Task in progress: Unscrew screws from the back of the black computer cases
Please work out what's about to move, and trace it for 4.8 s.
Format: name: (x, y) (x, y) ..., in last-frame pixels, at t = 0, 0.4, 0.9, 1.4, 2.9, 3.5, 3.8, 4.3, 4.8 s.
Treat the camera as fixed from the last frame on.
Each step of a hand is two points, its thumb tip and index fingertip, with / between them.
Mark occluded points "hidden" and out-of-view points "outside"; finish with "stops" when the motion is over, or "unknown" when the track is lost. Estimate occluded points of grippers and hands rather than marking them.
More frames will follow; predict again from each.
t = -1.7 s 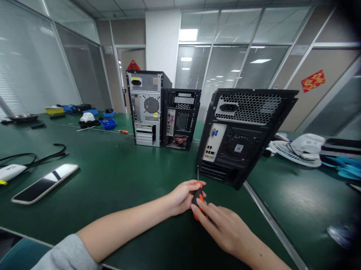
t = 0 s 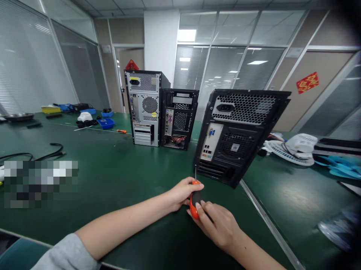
left hand: (204, 186)/(201, 186) (206, 186)/(200, 186) (197, 180)/(202, 184) (198, 179)/(201, 183) (196, 180)/(203, 187) (195, 182)/(205, 185) (195, 184)/(206, 186) stops
right hand: (195, 211)/(195, 207) (194, 209)/(195, 207) (195, 213)/(189, 207) (202, 219)/(187, 207) (200, 209)/(196, 208) (196, 209)/(198, 210) (197, 208)/(200, 211) (197, 208)/(202, 209) (202, 218)/(190, 211)

